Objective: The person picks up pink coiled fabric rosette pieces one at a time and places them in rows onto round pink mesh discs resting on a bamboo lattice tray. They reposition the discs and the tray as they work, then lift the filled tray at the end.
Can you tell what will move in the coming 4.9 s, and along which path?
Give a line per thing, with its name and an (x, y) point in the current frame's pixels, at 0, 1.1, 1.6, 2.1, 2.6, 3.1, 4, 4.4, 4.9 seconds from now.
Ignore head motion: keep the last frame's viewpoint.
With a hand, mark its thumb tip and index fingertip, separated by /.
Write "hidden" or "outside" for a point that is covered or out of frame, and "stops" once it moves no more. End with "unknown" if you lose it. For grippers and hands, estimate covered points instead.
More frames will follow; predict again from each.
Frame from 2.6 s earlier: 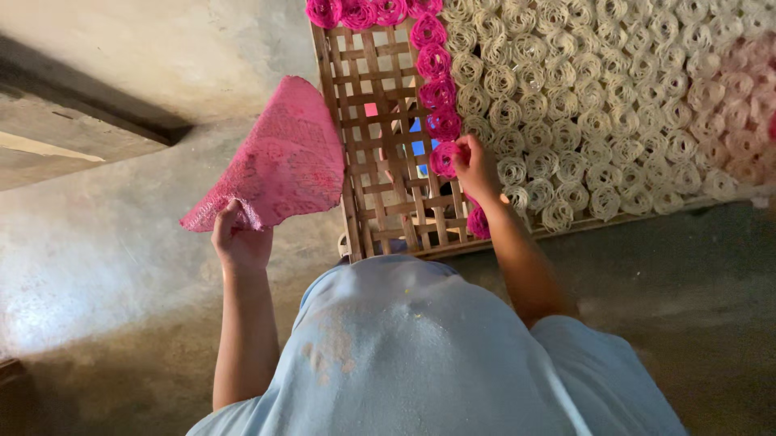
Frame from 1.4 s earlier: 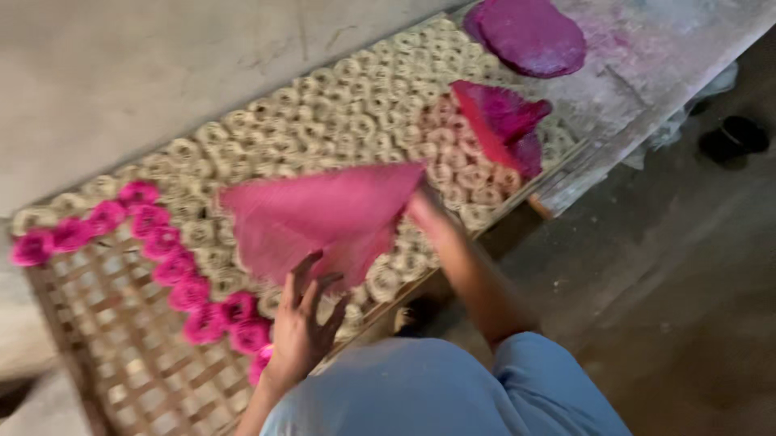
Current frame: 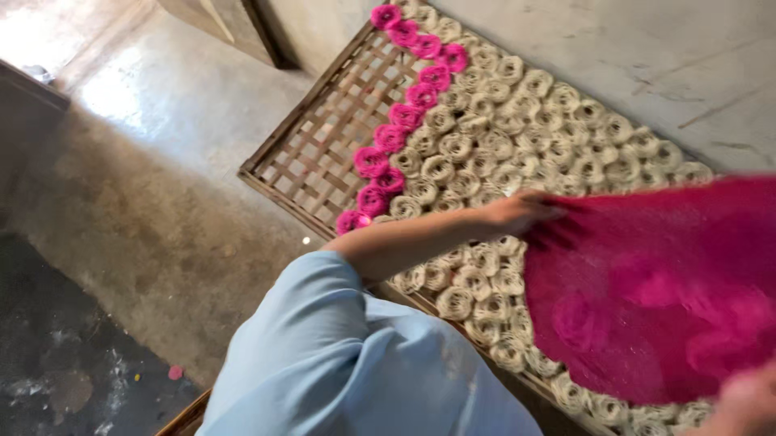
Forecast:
pink mesh disc: (661, 291) (453, 197) stops
pink coiled rosette: hidden (452, 208) (361, 184) (345, 183) stops
pink coiled rosette: (580, 322) (580, 322) (580, 322) (580, 322) (437, 251) (361, 228) (336, 215) (325, 209) (325, 209)
left hand: (556, 214)/(570, 215) (329, 165)/(338, 158) (308, 169)/(318, 162) (332, 188)/(338, 176) (327, 178)/(331, 163) (301, 174)/(306, 163) (334, 224)/(343, 219) (347, 258)/(359, 256) (351, 273)/(358, 265)
right hand: (736, 318)/(749, 320) (456, 211)/(462, 203) (355, 185)/(356, 179) (389, 219)/(389, 208) (441, 257)/(454, 259) (380, 232)/(382, 229) (361, 252)/(358, 239) (373, 274)/(374, 268) (365, 273)/(366, 266)

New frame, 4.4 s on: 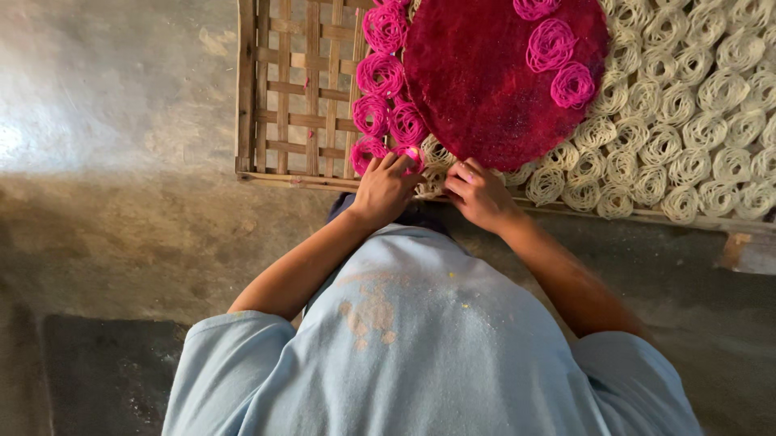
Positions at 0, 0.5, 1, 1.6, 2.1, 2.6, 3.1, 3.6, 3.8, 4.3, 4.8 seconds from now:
pink coiled rosette: (572, 86) (572, 86) (572, 86) (572, 86) (572, 86) (572, 86) (562, 78) (652, 130) (657, 163) (546, 20) outside
pink coiled rosette: (550, 45) (550, 45) (550, 45) (550, 45) (550, 45) (550, 45) (550, 45) (553, 39) outside outside (195, 51)
left hand: (412, 193)/(422, 183) (421, 204)/(425, 191) (426, 205)/(431, 193) (434, 210)/(436, 194) (435, 207)/(438, 195) (439, 213)/(448, 202) (496, 142)/(506, 135) (546, 50)/(547, 46) outside outside (178, 45)/(184, 38)
right hand: (449, 194)/(448, 189) (440, 198)/(439, 191) (444, 196)/(447, 191) (446, 181)/(452, 175) (446, 169)/(450, 164) (458, 176)/(463, 165) (559, 88)/(562, 86) (677, 138)/(676, 126) (689, 172)/(681, 161) (553, 15)/outside outside

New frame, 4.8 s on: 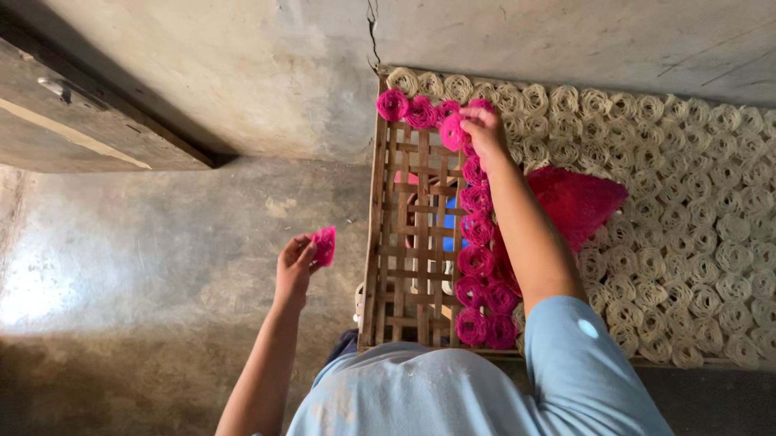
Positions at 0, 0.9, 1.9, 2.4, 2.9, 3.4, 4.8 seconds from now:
pink mesh disc: (567, 212) (567, 212) (567, 212) (567, 212) (567, 212) (567, 212) (578, 255)
pink coiled rosette: (323, 247) (353, 224) (422, 144) stops
pink coiled rosette: (579, 204) (579, 204) (579, 204) (572, 199) (580, 199) (619, 178) (400, 136)
left hand: (311, 244)/(314, 238) (344, 218)/(349, 214) (335, 217)/(338, 210) (303, 243)/(304, 234) (327, 239)/(327, 232) (306, 249)/(304, 241) (366, 244)/(366, 234)
right hand: (457, 116)/(456, 106) (455, 138)/(460, 114) (424, 129)/(428, 125) (554, 196)/(565, 189) (568, 204)/(576, 200) (615, 159)/(631, 154) (497, 231)/(510, 229)

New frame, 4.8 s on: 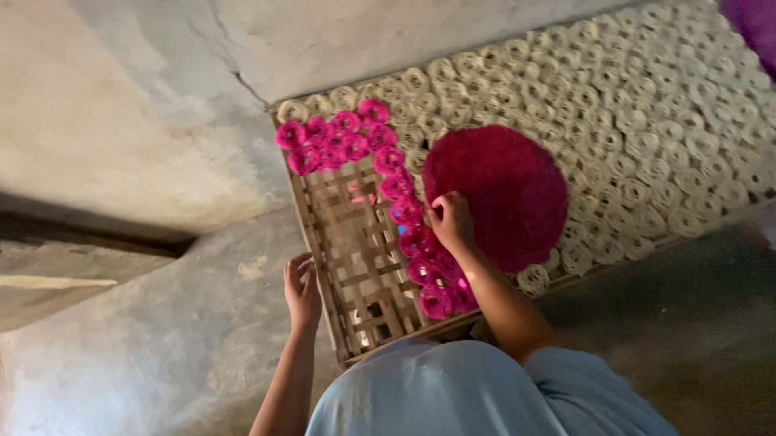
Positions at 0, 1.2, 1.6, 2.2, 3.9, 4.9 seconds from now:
pink mesh disc: (496, 197) outside outside outside outside hidden
pink mesh disc: hidden outside outside outside hidden (507, 271)
left hand: (314, 266)/(311, 257) (580, 177)/(577, 166) (648, 154)/(645, 142) (704, 188)/(699, 175) (716, 232)/(708, 200) (493, 301)/(476, 274)
right hand: (427, 206)/(435, 200) outside outside outside unknown

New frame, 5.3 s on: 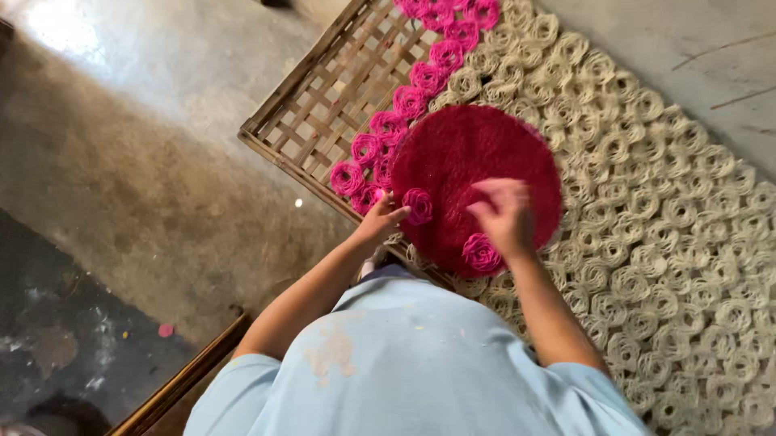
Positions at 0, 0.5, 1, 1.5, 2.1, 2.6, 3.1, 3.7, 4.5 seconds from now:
pink coiled rosette: (416, 206) (425, 207) (451, 65) (425, 49) stops
pink coiled rosette: (481, 252) (481, 252) (481, 252) (481, 252) (482, 260) (557, 266) (421, 40) (395, 28) (395, 28)
left hand: (406, 205)/(404, 194) (402, 223)/(404, 219) (361, 194)/(373, 184) (346, 170)/(356, 164) (424, 263)/(443, 253) (411, 242)/(429, 232) (341, 148)/(351, 137) (353, 152)/(368, 143) (412, 165)/(414, 150)
right hand: (476, 207)/(489, 188) (444, 200)/(444, 196) (450, 52)/(454, 40) (433, 43)/(447, 17) (466, 269)/(483, 269) (571, 268)/(567, 259) (426, 30)/(423, 22) (406, 162)/(435, 146) (415, 179)/(430, 172)

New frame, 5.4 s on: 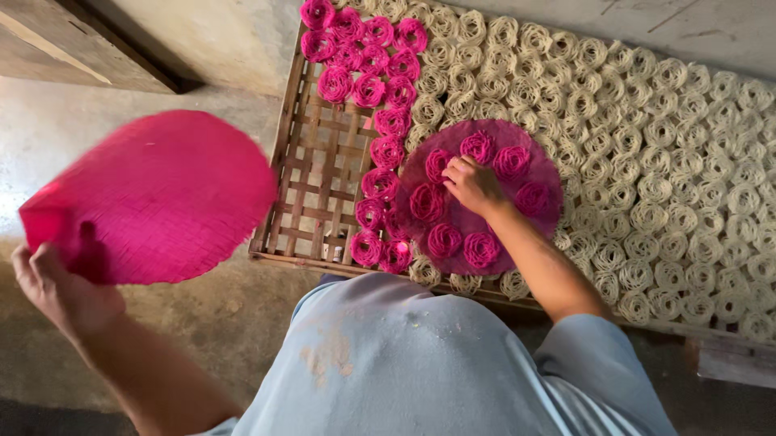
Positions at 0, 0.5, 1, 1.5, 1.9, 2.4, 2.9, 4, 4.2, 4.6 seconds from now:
pink mesh disc: (155, 200) (139, 212) (169, 268) (249, 133) (663, 162) (654, 209) stops
pink coiled rosette: (441, 166) (446, 116) (311, 76) stops
pink coiled rosette: hidden (476, 195) (476, 195) (476, 195) (476, 195) (472, 201) (414, 199) (281, 186) (274, 185) (277, 179)
pink coiled rosette: (512, 162) (512, 162) (512, 162) (512, 162) (512, 162) (511, 164) (509, 159) (550, 162) (535, 143) (369, 126)
left hand: (54, 245)/(38, 236) (59, 269)/(49, 270) (102, 265)/(97, 270) (328, 197)/(334, 175) (431, 202)/(437, 188) (469, 186)/(471, 174) (406, 208)/(401, 194) (275, 187)/(272, 180) (270, 184)/(266, 177) (274, 178)/(272, 171)
right hand: (446, 183)/(447, 177) (448, 95)/(445, 94) (309, 60)/(305, 47) (334, 128)/(326, 114) (678, 211)/(695, 208) (504, 178)/(509, 167) (553, 124)/(543, 128) (562, 141)/(562, 139) (546, 133)/(550, 127) (389, 115)/(381, 109)

